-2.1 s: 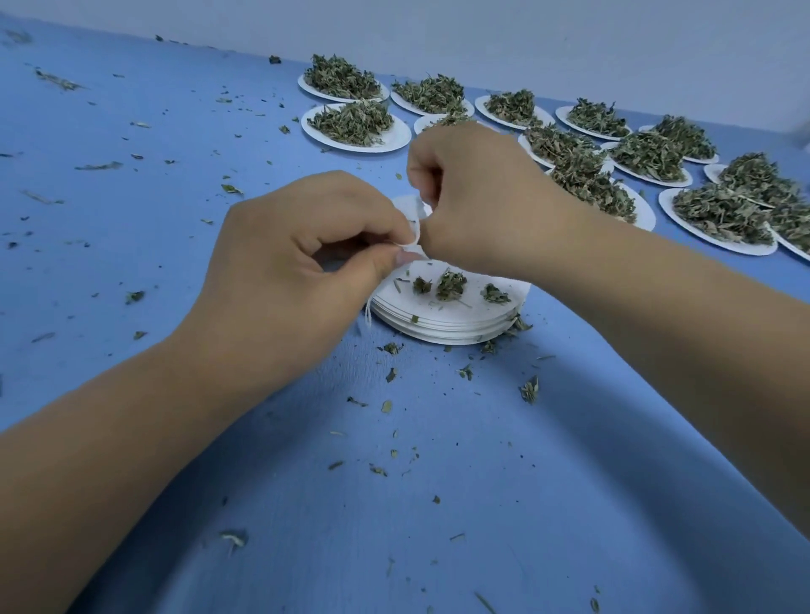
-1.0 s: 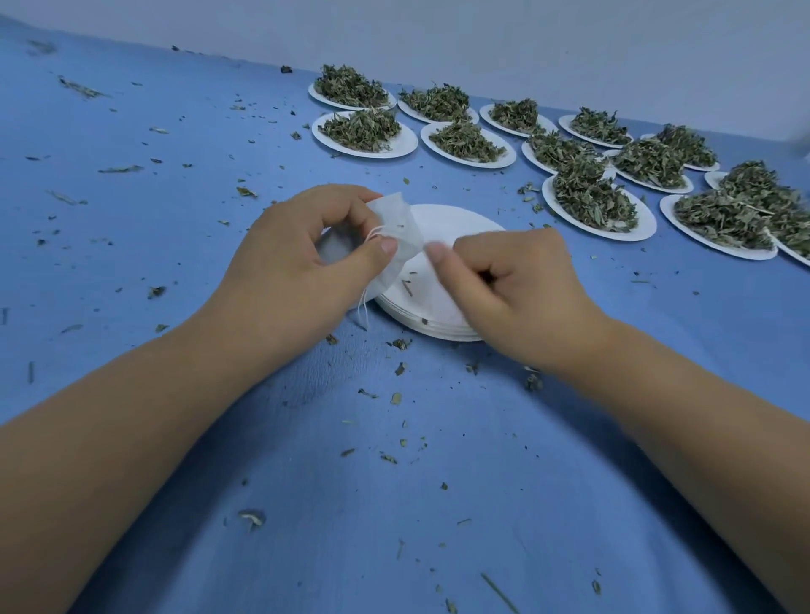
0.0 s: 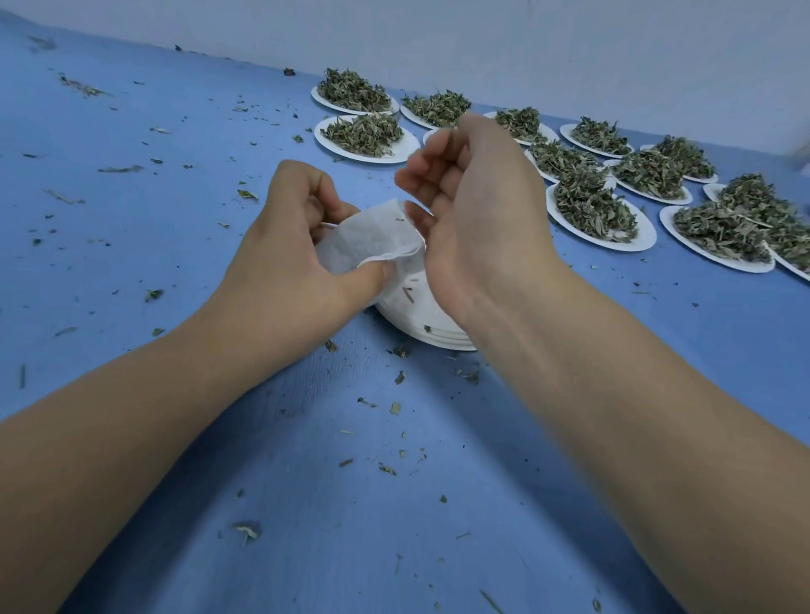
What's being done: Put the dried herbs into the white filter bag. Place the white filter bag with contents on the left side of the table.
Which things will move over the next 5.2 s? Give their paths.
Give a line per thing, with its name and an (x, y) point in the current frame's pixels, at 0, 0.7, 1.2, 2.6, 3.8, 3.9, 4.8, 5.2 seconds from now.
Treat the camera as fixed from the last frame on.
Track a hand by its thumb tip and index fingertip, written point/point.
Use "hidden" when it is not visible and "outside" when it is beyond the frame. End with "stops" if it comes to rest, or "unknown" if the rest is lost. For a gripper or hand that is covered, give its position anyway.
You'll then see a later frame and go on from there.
white filter bag: (370, 243) (365, 250) (290, 195) outside hidden hidden hidden hidden
white paper plate of dried herbs: (601, 216) (601, 216) (601, 216) (601, 216) (601, 216) (601, 216) (614, 205) (496, 217)
left hand: (404, 262)/(341, 207) (391, 276)/(363, 197) (324, 210)/(321, 207) outside (504, 191)/(515, 184) (528, 195)/(539, 192) (540, 175)/(549, 166) (391, 194)/(410, 186)
right hand: (451, 136)/(432, 153) (416, 259)/(369, 256) (298, 206)/(304, 238) outside (570, 183)/(577, 170) (614, 206)/(625, 197) (660, 210)/(653, 241) (573, 222)/(580, 280)

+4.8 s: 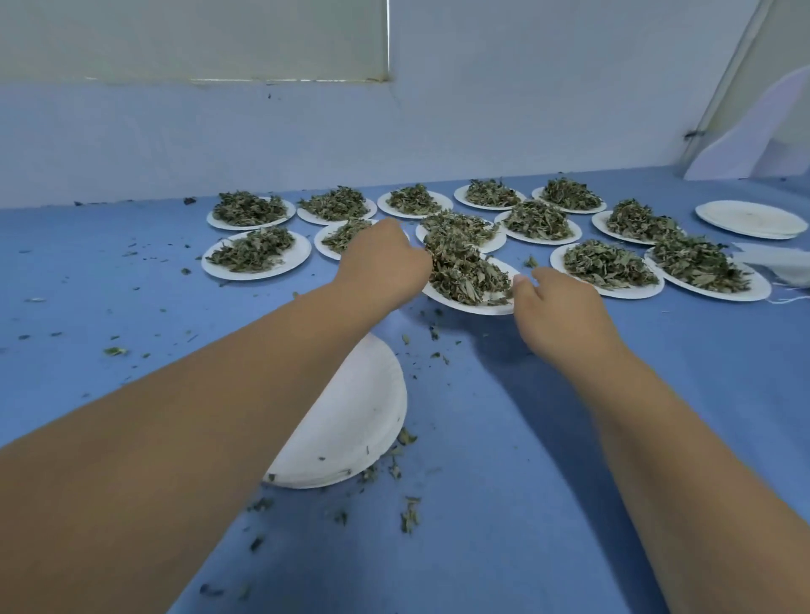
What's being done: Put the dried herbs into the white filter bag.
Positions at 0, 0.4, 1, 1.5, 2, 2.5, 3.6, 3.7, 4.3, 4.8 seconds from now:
white filter bag: hidden hidden hidden hidden hidden hidden (508, 252) (439, 249) (142, 277) (129, 337)
white paper plate of dried herbs: (471, 281) (311, 351) (285, 413) (313, 411) stops
left hand: (398, 267)/(402, 260) (210, 347)/(231, 334) (172, 380)/(189, 354) (302, 349)/(286, 301) (713, 355)/(671, 315) (769, 377)/(741, 359) (511, 232)/(528, 232) (434, 221)/(452, 234) (148, 279)/(115, 247) (196, 374)/(173, 262)
right hand: (522, 272)/(528, 299) (390, 337)/(420, 387) (355, 391)/(387, 370) (366, 383)/(385, 367) (722, 352)/(728, 371) outside (526, 239)/(522, 222) (461, 235)/(463, 194) (184, 288)/(171, 288) (174, 372)/(150, 377)

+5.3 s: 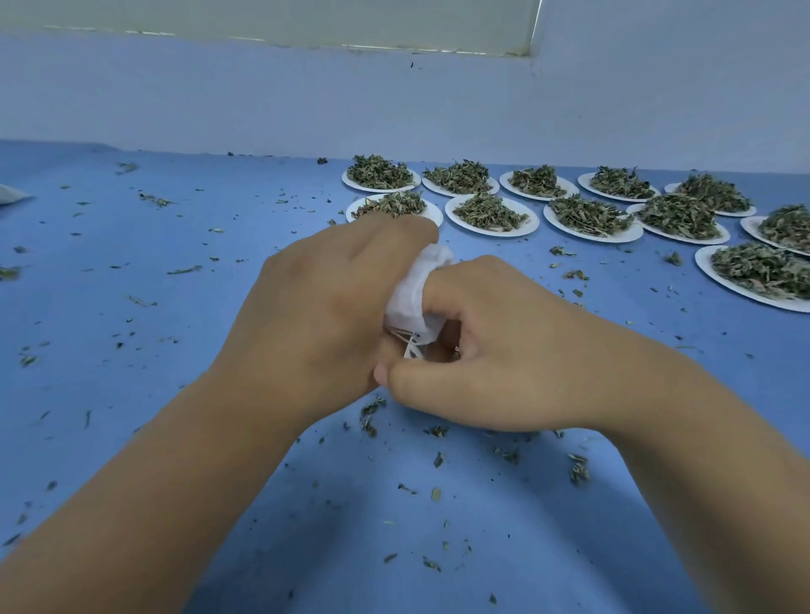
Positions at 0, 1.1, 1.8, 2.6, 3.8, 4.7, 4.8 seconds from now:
white filter bag: (413, 297) (394, 292) (450, 300) hidden (486, 271) (479, 284) (482, 284)
handful of dried herbs: hidden (480, 311) (491, 293) (494, 304) (498, 283) (483, 281) hidden
left hand: (419, 313)/(436, 260) (348, 306)/(380, 271) (431, 320)/(451, 281) (459, 321)/(547, 215) (463, 285)/(470, 285) (477, 280)/(471, 282) (478, 276)/(475, 278)
right hand: (391, 363)/(424, 355) (477, 309)/(467, 275) (471, 310)/(484, 282) (486, 303)/(486, 253) (486, 279)/(492, 268) (484, 271)/(483, 264) (482, 269)/(484, 256)

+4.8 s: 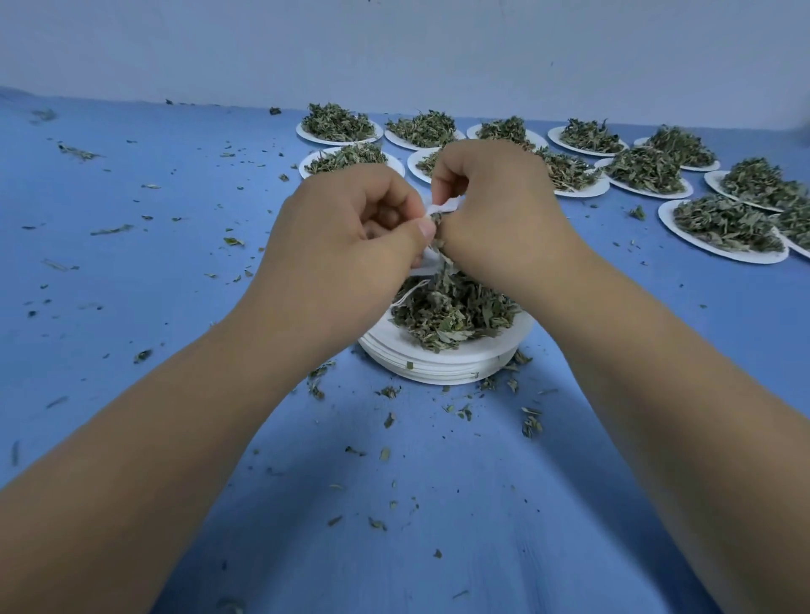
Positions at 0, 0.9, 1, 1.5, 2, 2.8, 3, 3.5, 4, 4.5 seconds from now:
white filter bag: (433, 234) (384, 204) (389, 194) (338, 175) (331, 201) (296, 178) (322, 203) (352, 235) (382, 248) (407, 259)
handful of dried herbs: hidden (436, 304) (436, 304) (436, 304) (436, 304) (404, 282) (412, 298) (438, 281) (438, 233) (450, 259)
left hand: (424, 223)/(421, 226) (362, 208)/(360, 184) (386, 186)/(374, 170) (385, 237)/(343, 79) (330, 231)/(323, 195) (305, 206)/(303, 196) (322, 227)/(321, 220) (339, 260)/(339, 226) (370, 277)/(362, 247) (399, 280)/(371, 265)
right hand: (436, 220)/(437, 205) (389, 217)/(412, 198) (385, 207)/(415, 189) (340, 137)/(384, 127) (379, 234)/(393, 215) (359, 284)/(358, 254) (377, 300)/(381, 294) (406, 292)/(402, 293) (405, 245)/(415, 225) (412, 186)/(437, 213)

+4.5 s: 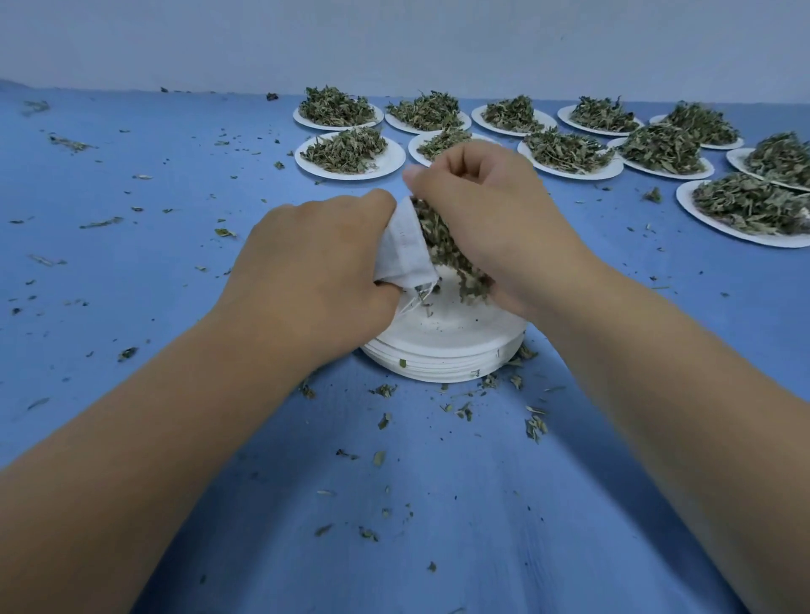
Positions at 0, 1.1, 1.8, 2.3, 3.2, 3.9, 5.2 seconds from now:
white filter bag: (402, 248) (378, 253) (412, 238) (391, 252) (392, 269) (389, 271) (386, 205)
handful of dried herbs: (445, 247) (409, 245) (432, 224) (387, 234) (362, 263) (365, 272) (370, 201)
left hand: (394, 271)/(362, 256) (363, 284)/(368, 242) (403, 260)/(434, 210) (381, 262)/(387, 229) (401, 270)/(387, 237) (392, 270)/(387, 234) (366, 198)/(354, 207)
right hand: (407, 169)/(434, 197) (416, 255)/(385, 244) (421, 229)/(429, 227) (393, 247)/(395, 223) (401, 253)/(384, 249) (389, 252)/(395, 214) (388, 201)/(394, 194)

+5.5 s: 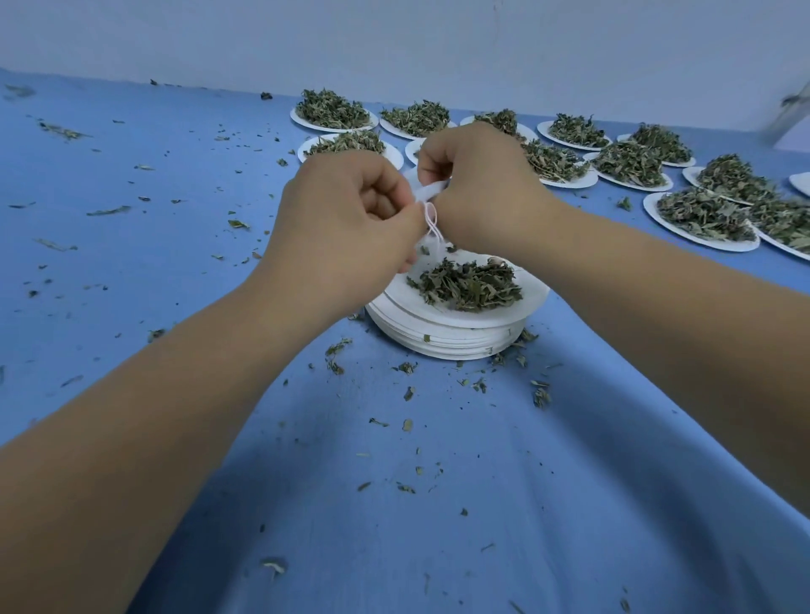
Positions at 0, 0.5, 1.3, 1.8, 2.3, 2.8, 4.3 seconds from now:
white filter bag: (429, 209) (386, 208) (394, 203) (389, 200) (395, 205) (396, 194) (377, 212)
left hand: (420, 209)/(410, 217) (372, 203)/(349, 226) (384, 210)/(368, 220) (386, 209)/(359, 231) (362, 134)/(362, 157) (392, 193)/(398, 192) (372, 236)/(394, 220)
right hand: (436, 215)/(433, 197) (409, 210)/(395, 203) (418, 199)/(408, 189) (395, 205)/(408, 194) (436, 189)/(428, 187) (400, 180)/(397, 185) (393, 201)/(393, 194)

